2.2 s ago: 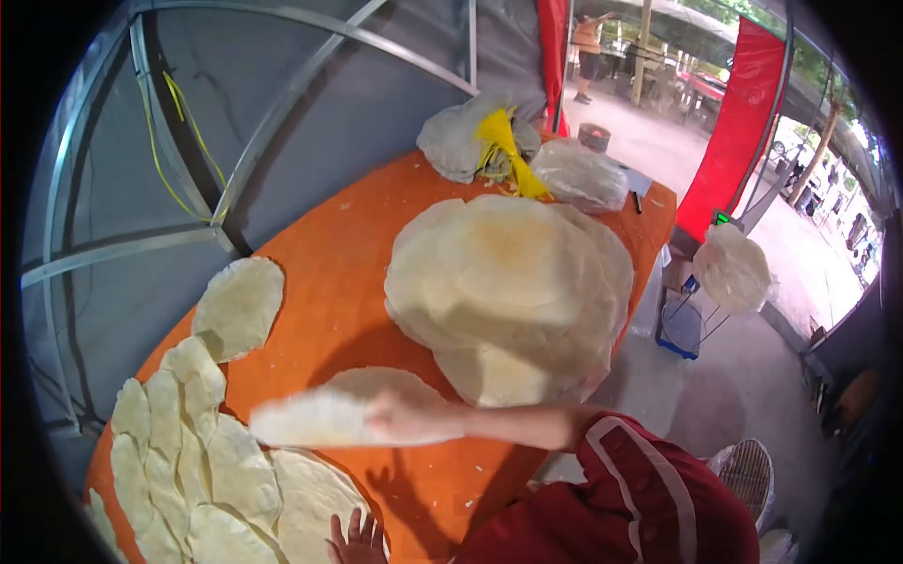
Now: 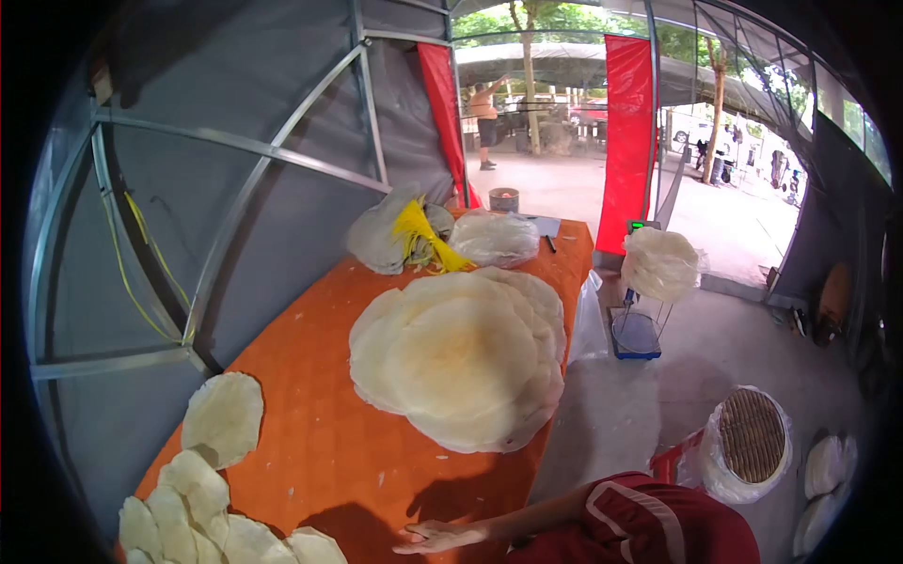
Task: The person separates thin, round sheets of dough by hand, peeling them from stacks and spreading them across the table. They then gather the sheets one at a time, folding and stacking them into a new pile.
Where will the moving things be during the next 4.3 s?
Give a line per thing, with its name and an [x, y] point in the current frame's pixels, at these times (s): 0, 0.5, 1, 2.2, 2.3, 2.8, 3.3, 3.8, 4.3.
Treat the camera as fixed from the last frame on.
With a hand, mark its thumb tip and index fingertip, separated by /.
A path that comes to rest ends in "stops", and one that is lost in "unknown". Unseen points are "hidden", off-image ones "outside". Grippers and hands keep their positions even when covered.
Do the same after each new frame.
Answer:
thin round dough sheet: [313, 550] [336, 560] [334, 557] [337, 538] [345, 494] [282, 523] [306, 529] hidden hidden
thin round dough sheet: hidden hidden hidden outside outside outside outside [397, 411] [285, 535]
thin round dough sheet: [254, 544] [254, 544] [254, 544] [254, 544] [254, 544] [254, 544] [254, 544] [254, 544] outside

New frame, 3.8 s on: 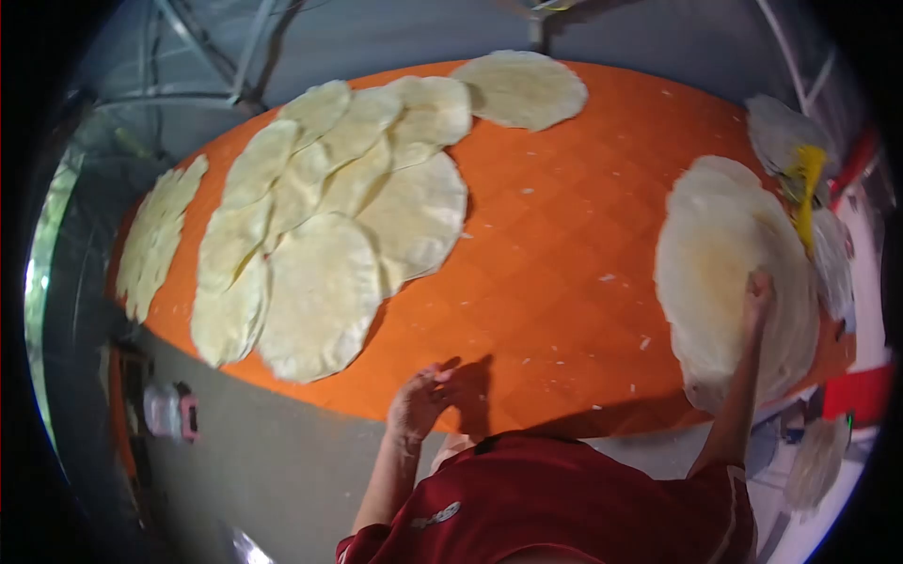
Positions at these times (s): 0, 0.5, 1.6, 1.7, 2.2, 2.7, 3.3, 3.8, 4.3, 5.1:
thin round dough sheet: [720, 275] [609, 275] [609, 275] [609, 275] [609, 275] [609, 275] [609, 275] hidden hidden hidden
thin round dough sheet: [416, 216] [410, 216] [508, 269] [513, 265] [658, 153] [485, 225] [715, 156] hidden hidden hidden
thin round dough sheet: hidden hidden hidden [480, 342] [496, 303] [476, 355] [716, 156] [731, 277] stops
left hand: [421, 375]/[438, 367] [355, 401]/[371, 392] [452, 319]/[455, 316] [447, 322]/[450, 322] [408, 347]/[410, 346] [401, 362]/[404, 339] [406, 344]/[405, 325] [380, 371]/[385, 363] [276, 384]/[287, 369] [272, 337]/[284, 329]
right hand: [748, 280]/[757, 274] [396, 255]/[404, 260] [470, 325]/[479, 319] [498, 302]/[501, 302] [691, 54]/[700, 61] [463, 332]/[452, 314] [798, 207]/[793, 196] [542, 266]/[545, 268] [371, 290]/[358, 288] [281, 339]/[296, 328]

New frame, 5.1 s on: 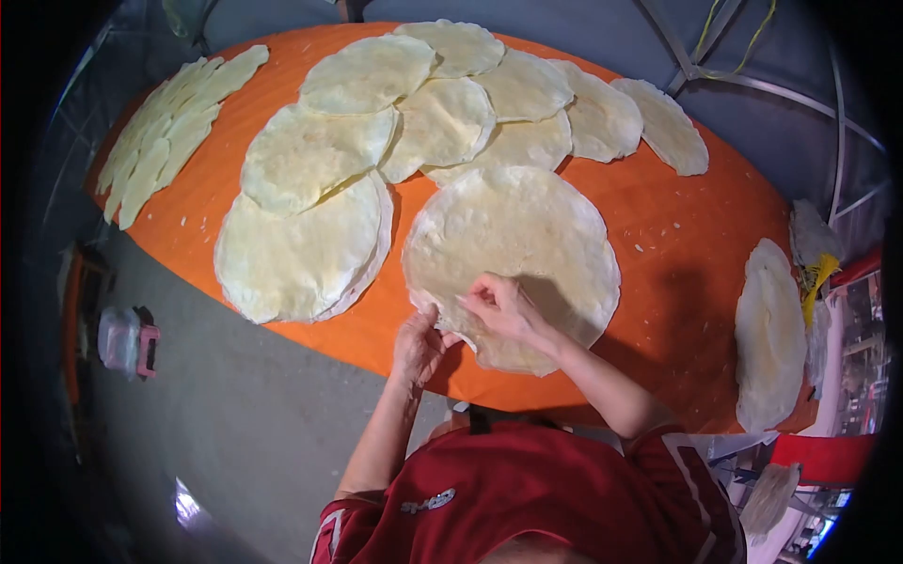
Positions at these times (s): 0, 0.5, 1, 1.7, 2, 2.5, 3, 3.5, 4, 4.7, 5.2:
thin round dough sheet: [511, 265] [612, 231] [597, 166] [620, 235] hidden hidden hidden hidden hidden hidden hidden
thin round dough sheet: hidden [486, 275] [494, 278] [618, 236] [611, 274] [605, 265] [605, 265] [605, 265] [605, 265] hidden hidden
thin round dough sheet: [602, 113] [602, 113] [602, 113] [602, 113] [602, 113] [601, 103] [631, 208] [623, 234] [759, 187] [630, 284] [615, 330]
thin round dough sheet: hidden hidden hidden hidden hidden hidden hidden [590, 279] [599, 249] [553, 205] [553, 205]
left hand: [431, 305]/[448, 297] [409, 318]/[417, 316] [384, 313]/[420, 302] [509, 273]/[489, 250] [554, 283]/[548, 269] [507, 266]/[491, 255] [594, 238]/[590, 230] [568, 254]/[567, 244] [512, 243]/[513, 238] [606, 298]/[618, 261] [605, 332]/[615, 296]
right hand: [459, 313]/[474, 300] [689, 183]/[691, 193] [545, 260]/[541, 244] [725, 262]/[721, 248] [684, 239]/[690, 237] [635, 100]/[636, 92] [613, 261]/[606, 254] [640, 254]/[638, 257] [839, 175]/[838, 185] [659, 237]/[662, 231] [668, 163]/[668, 158]

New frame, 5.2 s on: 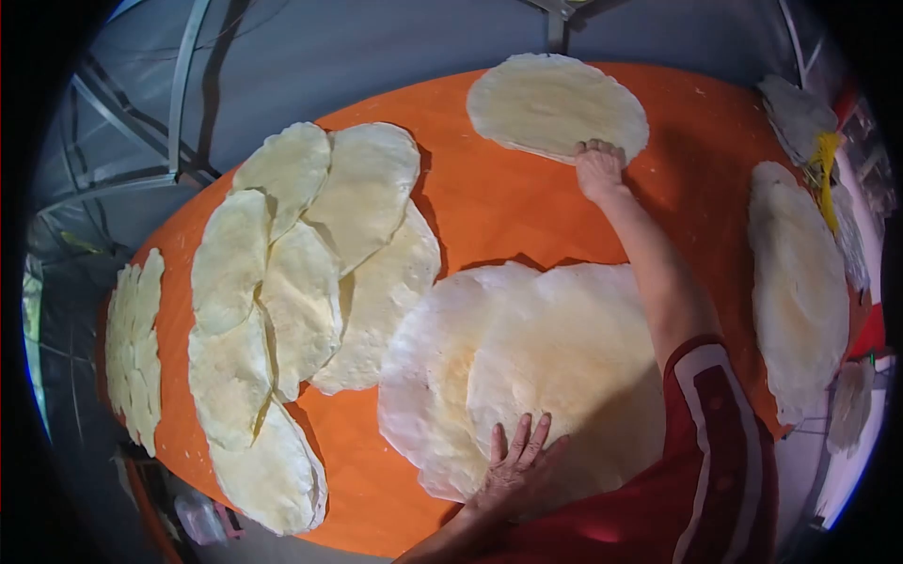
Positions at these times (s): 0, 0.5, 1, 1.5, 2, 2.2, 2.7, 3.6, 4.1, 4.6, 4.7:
thin round dough sheet: [557, 109] [586, 298] [605, 293] [636, 285] [653, 350] [653, 350] [653, 350] hidden hidden hidden hidden
thin round dough sheet: hidden [573, 285] [532, 314] [320, 340] [522, 369] [509, 398] [485, 442] stops
thin round dough sheet: [271, 475] [271, 475] [271, 475] [271, 475] [271, 475] [271, 475] [261, 484] [232, 496] [259, 517] [234, 465] [238, 464]
thin round dough sheet: [230, 378] [230, 378] [230, 378] [230, 378] [230, 378] [230, 378] [230, 378] [239, 465] [236, 455] [187, 281] [176, 270]
left hand: [558, 482]/[560, 438] [551, 372]/[534, 337] [556, 360]/[549, 329] [170, 345]/[183, 320] [520, 523]/[535, 510] [534, 513]/[541, 493] [314, 531]/[305, 524] [253, 522]/[245, 510] [254, 516]/[253, 510] [247, 501]/[245, 495] [246, 497]/[245, 493]
right hand: [589, 169]/[586, 160] [587, 408]/[586, 377] [579, 373]/[588, 351] [757, 279]/[746, 262] [734, 376]/[739, 365] [671, 426]/[689, 397] [382, 472]/[387, 469] [251, 527]/[256, 515] [237, 495]/[242, 486] [56, 294]/[58, 272] unknown

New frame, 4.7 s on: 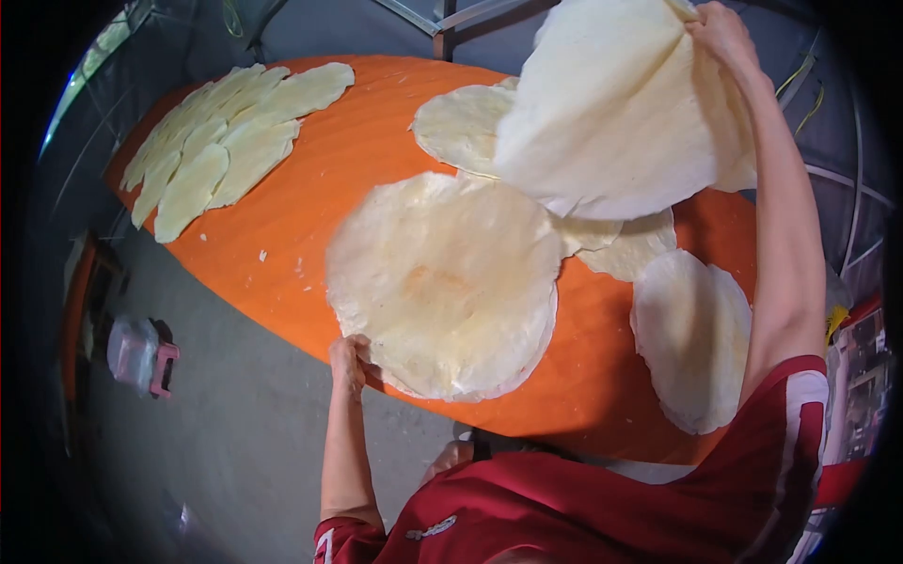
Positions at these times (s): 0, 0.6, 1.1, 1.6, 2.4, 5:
thin round dough sheet: [443, 286] [419, 279] [419, 279] [419, 279] [419, 279] hidden
thin round dough sheet: [621, 113] [536, 335] [551, 338] [584, 318] [709, 326] hidden
thin round dough sheet: hidden hidden [470, 323] [481, 352] [504, 327] hidden
left hand: [363, 341]/[364, 335] [471, 351]/[464, 333] [483, 353]/[477, 328] [445, 338]/[445, 329] [427, 325]/[431, 306] unknown
right hand: [692, 25]/[699, 29] [511, 408]/[503, 371] [499, 381]/[505, 328] [571, 332]/[571, 303] [500, 336]/[519, 303] unknown

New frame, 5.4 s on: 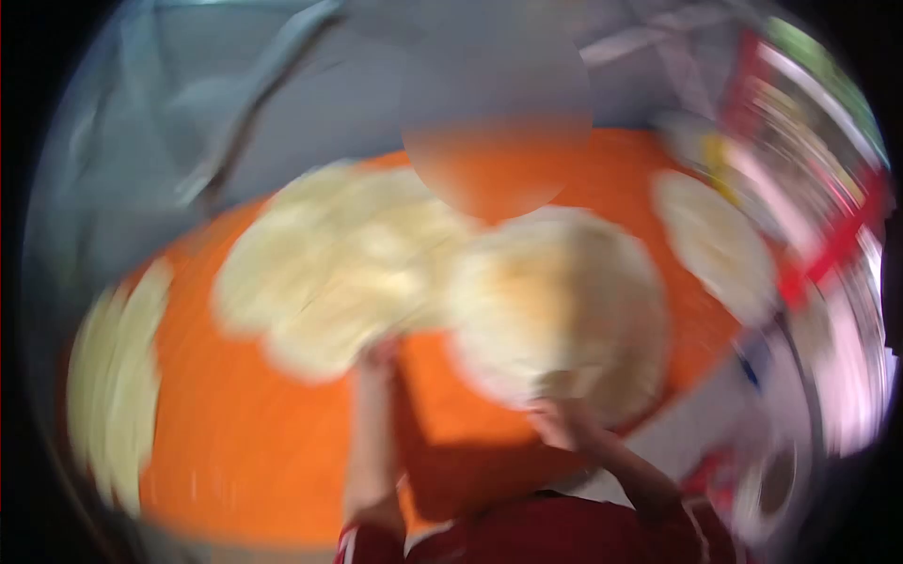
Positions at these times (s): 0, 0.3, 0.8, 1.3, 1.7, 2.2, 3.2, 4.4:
thin round dough sheet: [543, 303] [513, 332] stops
thin round dough sheet: [346, 313] [339, 308] [340, 405] [340, 392] [341, 402] [357, 408] [357, 420] [346, 305]
thin round dough sheet: hidden hidden hidden hidden hidden hidden [307, 493] [334, 471]
left hand: [360, 343]/[373, 335] [326, 355]/[328, 349] [356, 502]/[342, 489] [341, 487]/[340, 493] [332, 502]/[338, 504] [340, 513]/[338, 498] [311, 504]/[331, 493] [304, 555]/[315, 530]
right hand: [536, 419]/[535, 406] [498, 402]/[489, 389] [372, 511]/[333, 498] [351, 475]/[361, 475] [358, 488]/[367, 483] [364, 482]/[360, 479] [342, 501]/[344, 488] [313, 421]/[319, 423]

